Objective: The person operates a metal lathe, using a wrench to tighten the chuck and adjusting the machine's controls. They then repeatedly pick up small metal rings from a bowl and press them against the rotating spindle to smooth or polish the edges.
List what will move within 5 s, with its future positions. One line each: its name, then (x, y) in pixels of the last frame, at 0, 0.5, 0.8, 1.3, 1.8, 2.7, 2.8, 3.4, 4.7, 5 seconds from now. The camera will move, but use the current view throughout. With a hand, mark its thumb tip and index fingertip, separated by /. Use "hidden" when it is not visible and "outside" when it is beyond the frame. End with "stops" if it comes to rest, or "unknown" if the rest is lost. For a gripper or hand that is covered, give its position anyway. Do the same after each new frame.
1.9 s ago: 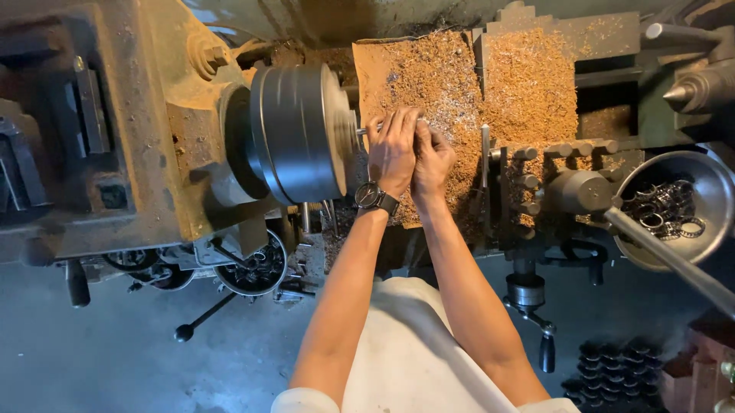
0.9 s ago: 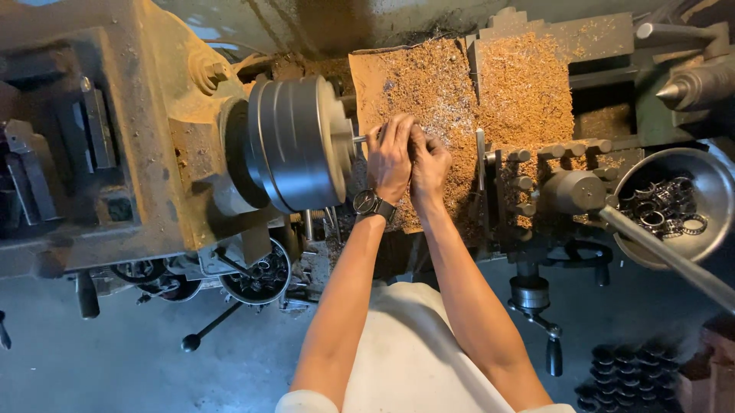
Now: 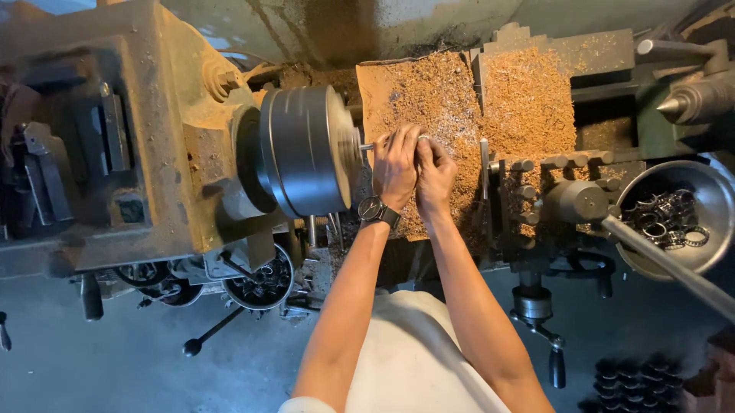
small notched metal ring: (423, 138) (422, 135) (422, 135) (421, 137) (421, 134) (421, 131) (420, 130) (421, 134) (434, 203) (430, 205)
left hand: (415, 142)/(418, 123) (416, 141)/(419, 125) (413, 141)/(417, 122) (414, 140)/(417, 123) (414, 141)/(417, 123) (414, 142)/(417, 119) (415, 142)/(417, 122) (416, 139)/(417, 121) (414, 212)/(425, 206) (413, 207)/(428, 213)
right hand: (424, 140)/(416, 138) (424, 139)/(416, 141) (422, 139)/(413, 142) (423, 141)/(414, 141) (422, 137)/(413, 142) (424, 134)/(414, 141) (424, 135)/(414, 139) (423, 138)/(415, 137) (433, 214)/(446, 191) (432, 220)/(442, 195)

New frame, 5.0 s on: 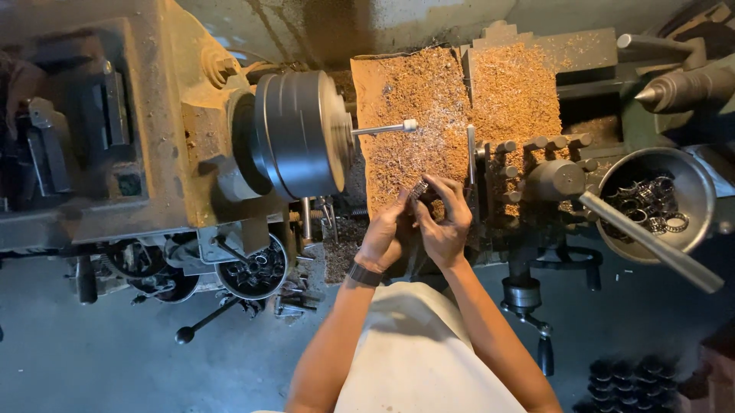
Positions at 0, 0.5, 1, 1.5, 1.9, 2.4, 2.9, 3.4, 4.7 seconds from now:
small notched metal ring: (418, 189) (426, 178) (414, 130) (412, 125) (413, 123) (414, 128) (413, 126) (413, 124) hidden
left hand: (402, 193)/(417, 198) (421, 193)/(422, 181) (406, 138)/(408, 112) (405, 129)/(408, 113) stops
right hand: (419, 202)/(428, 177) (432, 184)/(429, 171) (413, 132)/(412, 128) (414, 129)/(408, 130) (414, 126)/(407, 134) (414, 130)/(407, 129) (414, 129)/(406, 129) (414, 128)/(407, 132) (415, 119)/(407, 137)

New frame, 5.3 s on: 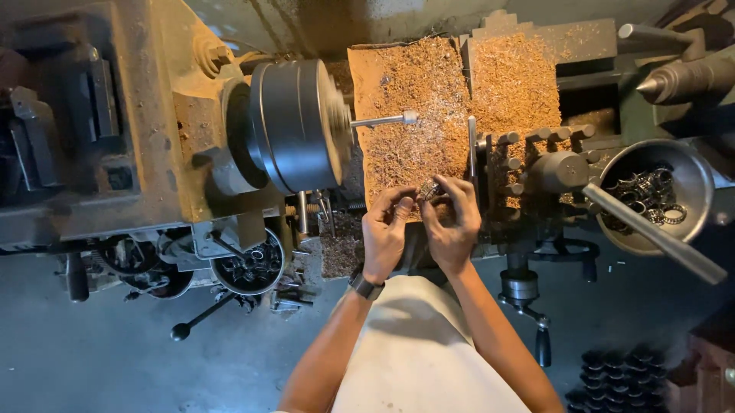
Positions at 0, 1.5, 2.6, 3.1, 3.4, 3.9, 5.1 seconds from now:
small notched metal ring: hidden hidden (424, 193) (414, 116) (413, 113) hidden (415, 113)
left hand: (410, 201)/(412, 191) (492, 254)/(495, 244) (393, 197)/(397, 183) (405, 132)/(408, 103) (408, 118)/(408, 102) stops
right hand: (424, 201)/(439, 177) (644, 249)/(651, 242) (428, 202)/(427, 187) (416, 119)/(413, 110) (415, 118)/(409, 115) (417, 113)/(406, 128) (414, 116)/(407, 123)

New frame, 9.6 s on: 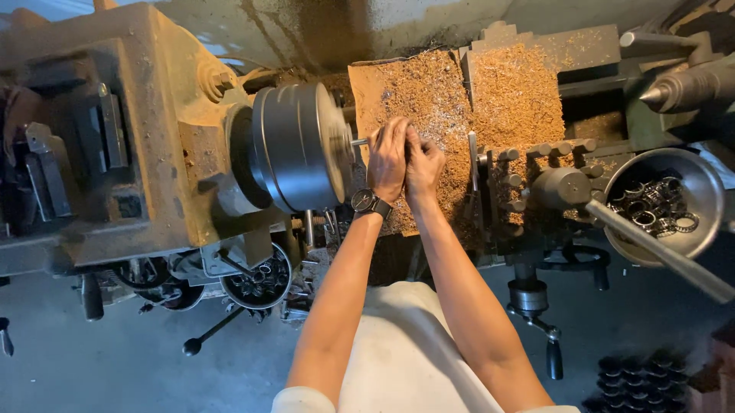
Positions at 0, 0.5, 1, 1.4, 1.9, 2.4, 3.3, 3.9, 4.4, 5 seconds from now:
small notched metal ring: (410, 128) (410, 127) (414, 131) (412, 131) (413, 131) (440, 184) (424, 213) hidden hidden hidden
left hand: (404, 136)/(407, 118) (404, 135)/(407, 118) (404, 136)/(408, 119) (405, 135)/(408, 119) (406, 136)/(409, 120) (413, 201)/(411, 186) (410, 211)/(423, 209) (267, 291)/(266, 291) (396, 272)/(399, 265) (487, 270)/(485, 259)
right hand: (412, 132)/(404, 139) (412, 131)/(403, 140) (412, 135)/(406, 136) (413, 135)/(407, 133) (414, 132)/(406, 136) (428, 177)/(434, 165) (423, 225)/(428, 202) (373, 269)/(366, 249) (450, 271)/(449, 274) (605, 214)/(610, 207)

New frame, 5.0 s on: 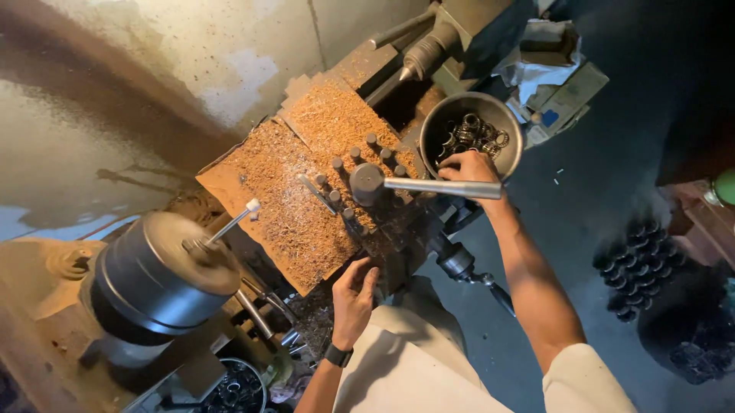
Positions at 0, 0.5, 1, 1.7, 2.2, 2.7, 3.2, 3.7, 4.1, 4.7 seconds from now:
small notched metal ring: hidden (539, 141) (543, 155) hidden hidden (339, 288) (285, 195) (263, 198) stops
left hand: (376, 270)/(372, 263) (354, 274)/(356, 266) (336, 284)/(339, 275) (337, 287)/(340, 280) (343, 289)/(346, 281) (296, 281)/(296, 273) (275, 221)/(243, 205) (256, 208)/(250, 192) (254, 203)/(247, 192) (258, 202)/(250, 191)
right hand: (444, 169)/(445, 161) (543, 143)/(542, 139) (547, 151)/(544, 152) (511, 174)/(498, 187) (494, 176)/(485, 189) (344, 292)/(340, 282) (283, 193)/(283, 184) (264, 203)/(261, 194) (265, 200)/(262, 197) (265, 197)/(265, 201)

